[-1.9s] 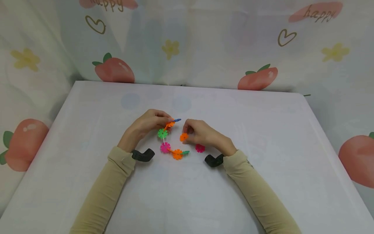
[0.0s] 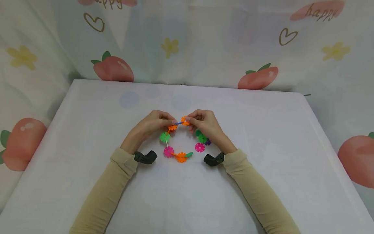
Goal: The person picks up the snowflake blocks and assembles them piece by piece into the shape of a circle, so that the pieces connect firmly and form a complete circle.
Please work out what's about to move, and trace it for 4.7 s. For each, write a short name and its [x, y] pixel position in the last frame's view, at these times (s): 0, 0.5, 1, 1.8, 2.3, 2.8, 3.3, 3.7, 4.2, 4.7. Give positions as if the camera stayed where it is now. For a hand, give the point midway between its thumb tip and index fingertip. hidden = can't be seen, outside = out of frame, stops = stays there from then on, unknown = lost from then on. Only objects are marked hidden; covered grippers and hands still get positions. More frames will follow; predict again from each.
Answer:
orange snowflake block: [185, 121] [181, 127] [180, 127] [180, 127] [179, 127] [178, 124] [177, 124] [176, 122] stops
light green snowflake block: [203, 138] [203, 138] [203, 138] [197, 129] [189, 125] [185, 125] [183, 125] [182, 122] stops
right hand: [192, 119] [194, 123] [205, 129] [207, 127] [199, 125] [195, 127] [193, 127] [195, 124] [206, 129] [208, 131]

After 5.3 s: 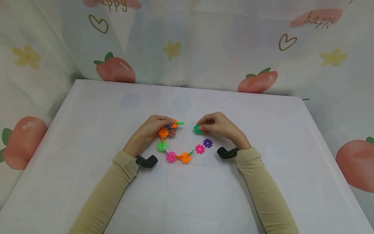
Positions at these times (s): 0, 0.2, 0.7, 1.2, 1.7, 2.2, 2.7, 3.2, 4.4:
teal green snowflake block: [198, 129] [195, 128] [190, 125] [188, 123] [187, 123] [186, 124] [194, 118] [190, 120] [188, 123]
right hand: [205, 128] [203, 126] [197, 124] [196, 122] [195, 123] [193, 125] [202, 117] [197, 125] [195, 125]

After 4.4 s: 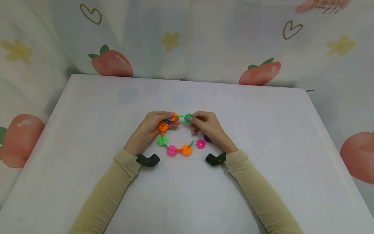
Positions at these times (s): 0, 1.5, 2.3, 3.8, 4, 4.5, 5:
multicolored chain of snowflake blocks: [162, 140] [163, 142] [161, 150] [165, 153] stops
orange snowflake block: [174, 118] [175, 119] [162, 126] stops
light green snowflake block: [181, 116] [180, 118] [169, 123] stops
teal green snowflake block: [188, 118] [187, 118] [175, 121] [174, 121] stops
pink snowflake block: [200, 144] [200, 144] [200, 144] [183, 121] [182, 122] [180, 122] [177, 120]
right hand: [195, 121] [198, 117] [208, 131] [191, 124] [190, 124] [187, 123] [185, 122]

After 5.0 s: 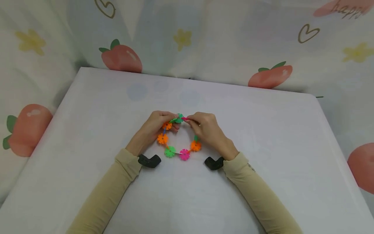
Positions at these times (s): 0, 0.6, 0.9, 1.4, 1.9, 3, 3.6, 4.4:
teal green snowflake block: [179, 118] [180, 120] [179, 121] [178, 121] [178, 121] [179, 123] [174, 124] hidden
purple snowflake block: [214, 140] [214, 140] [214, 138] [209, 132] [194, 122] [190, 125] [187, 123] hidden
right hand: [194, 122] [218, 132] [221, 138] [216, 130] [203, 124] [198, 127] [202, 135] unknown

